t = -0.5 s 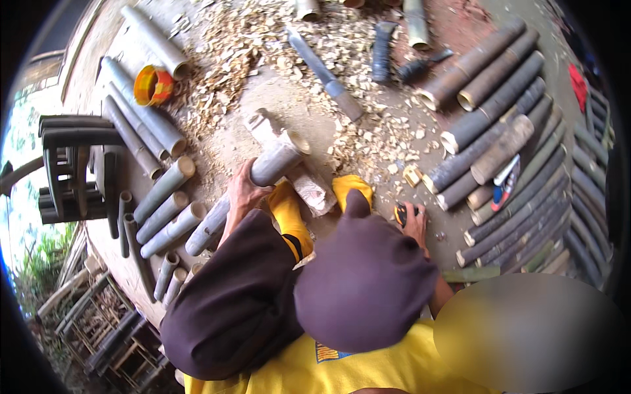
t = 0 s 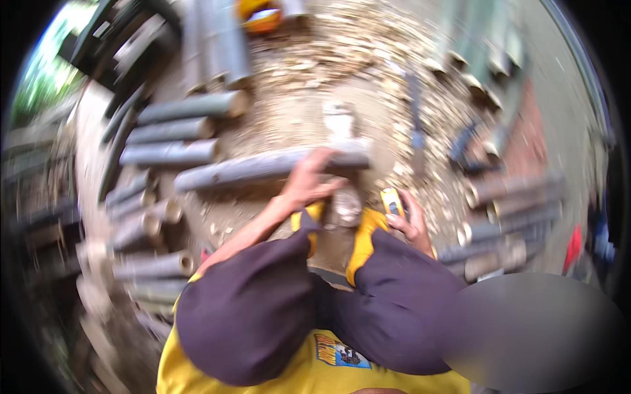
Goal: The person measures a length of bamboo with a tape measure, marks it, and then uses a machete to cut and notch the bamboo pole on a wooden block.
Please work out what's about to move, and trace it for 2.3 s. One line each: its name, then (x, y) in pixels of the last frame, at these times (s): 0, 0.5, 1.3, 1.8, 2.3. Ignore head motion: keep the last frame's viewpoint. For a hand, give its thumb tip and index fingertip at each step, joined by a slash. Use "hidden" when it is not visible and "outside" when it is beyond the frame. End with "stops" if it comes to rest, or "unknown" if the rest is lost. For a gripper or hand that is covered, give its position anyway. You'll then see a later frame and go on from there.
thick gray bamboo pole: (273, 165) (269, 165) (286, 180) (281, 183) (283, 185)
black and yellow tape measure: (392, 204) (383, 181) (424, 155) (421, 155) hidden
left hand: (345, 179)/(345, 152) (245, 180)/(245, 176) (176, 174)/(178, 177) stops
right hand: (394, 218)/(396, 190) (368, 198)/(377, 172) (414, 163)/(425, 142) (412, 164)/(423, 139) unknown

